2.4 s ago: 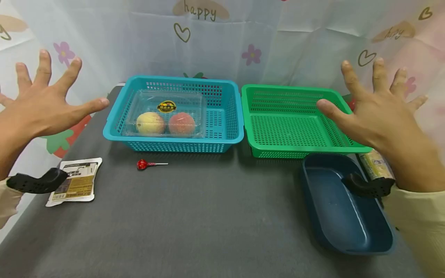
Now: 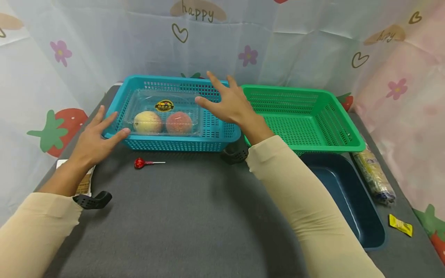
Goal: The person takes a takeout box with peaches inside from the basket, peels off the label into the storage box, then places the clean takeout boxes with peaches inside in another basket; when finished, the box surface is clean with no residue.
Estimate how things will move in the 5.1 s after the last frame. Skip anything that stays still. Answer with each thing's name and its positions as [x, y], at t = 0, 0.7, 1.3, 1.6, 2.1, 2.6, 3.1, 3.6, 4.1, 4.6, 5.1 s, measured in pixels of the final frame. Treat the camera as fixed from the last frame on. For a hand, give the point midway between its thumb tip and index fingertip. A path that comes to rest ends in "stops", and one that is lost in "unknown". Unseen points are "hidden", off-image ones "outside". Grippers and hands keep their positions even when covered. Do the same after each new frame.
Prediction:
clear plastic takeout box with two peaches: [164, 114] [164, 114] [164, 114] [164, 114] [164, 113] [174, 110] [182, 108] [183, 101] [197, 107] [213, 140] [227, 173]
round black and yellow sticker label: [164, 106] [164, 106] [164, 106] [164, 106] [164, 105] [172, 103] [180, 100] [184, 90] [199, 95] [215, 127] [231, 160]
right hand: [202, 88] [194, 100] [191, 109] [189, 112] [189, 112] [198, 104] [206, 102] [215, 97] [237, 105] [257, 136] [271, 168]

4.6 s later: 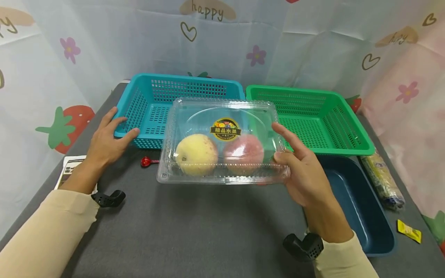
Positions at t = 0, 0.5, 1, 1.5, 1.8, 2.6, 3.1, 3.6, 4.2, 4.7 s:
clear plastic takeout box with two peaches: [223, 141] [236, 174] [241, 191] [240, 196] stops
round black and yellow sticker label: [225, 129] [240, 162] [245, 179] [243, 186] stops
right hand: [267, 138] [280, 171] [282, 187] [279, 192] [277, 192] stops

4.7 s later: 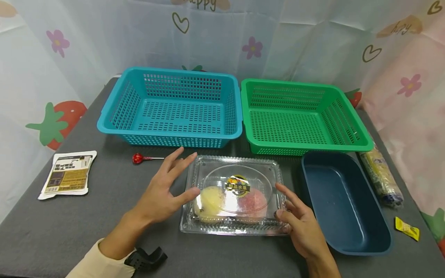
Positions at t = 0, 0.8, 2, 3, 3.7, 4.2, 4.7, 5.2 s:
round black and yellow sticker label: [238, 185] [238, 185] [238, 185] [238, 185] [236, 188] [236, 188] [237, 187] [256, 177]
left hand: [197, 170] [204, 178] stops
right hand: [270, 193] [271, 192] [270, 179] [236, 170] [232, 176] [235, 176] [237, 173] [255, 164]

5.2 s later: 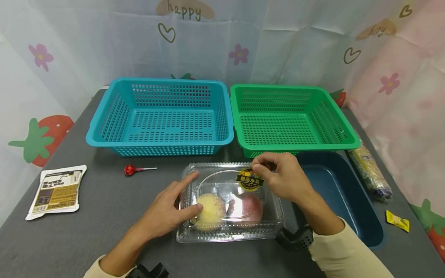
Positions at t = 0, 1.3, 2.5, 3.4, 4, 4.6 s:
round black and yellow sticker label: [250, 180] [309, 176] [318, 183] [315, 186] stops
right hand: [248, 167] [304, 162] [310, 170] [306, 174] [308, 170] [324, 151]

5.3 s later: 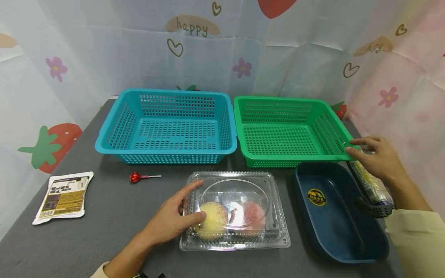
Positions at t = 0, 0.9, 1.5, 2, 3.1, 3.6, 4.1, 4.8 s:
clear plastic takeout box with two peaches: [234, 211] [234, 211] [235, 211] [242, 208] [270, 189] [289, 160] [307, 131] [309, 119]
left hand: [203, 193] [203, 197] [203, 198] [205, 191] [223, 166] [243, 137] [265, 112] [276, 108]

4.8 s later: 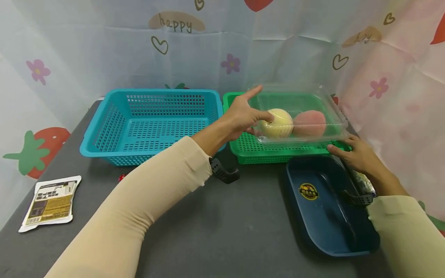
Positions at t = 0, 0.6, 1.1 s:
clear plastic takeout box with two peaches: [296, 114] [284, 121] hidden
left hand: [262, 105] [257, 113] unknown

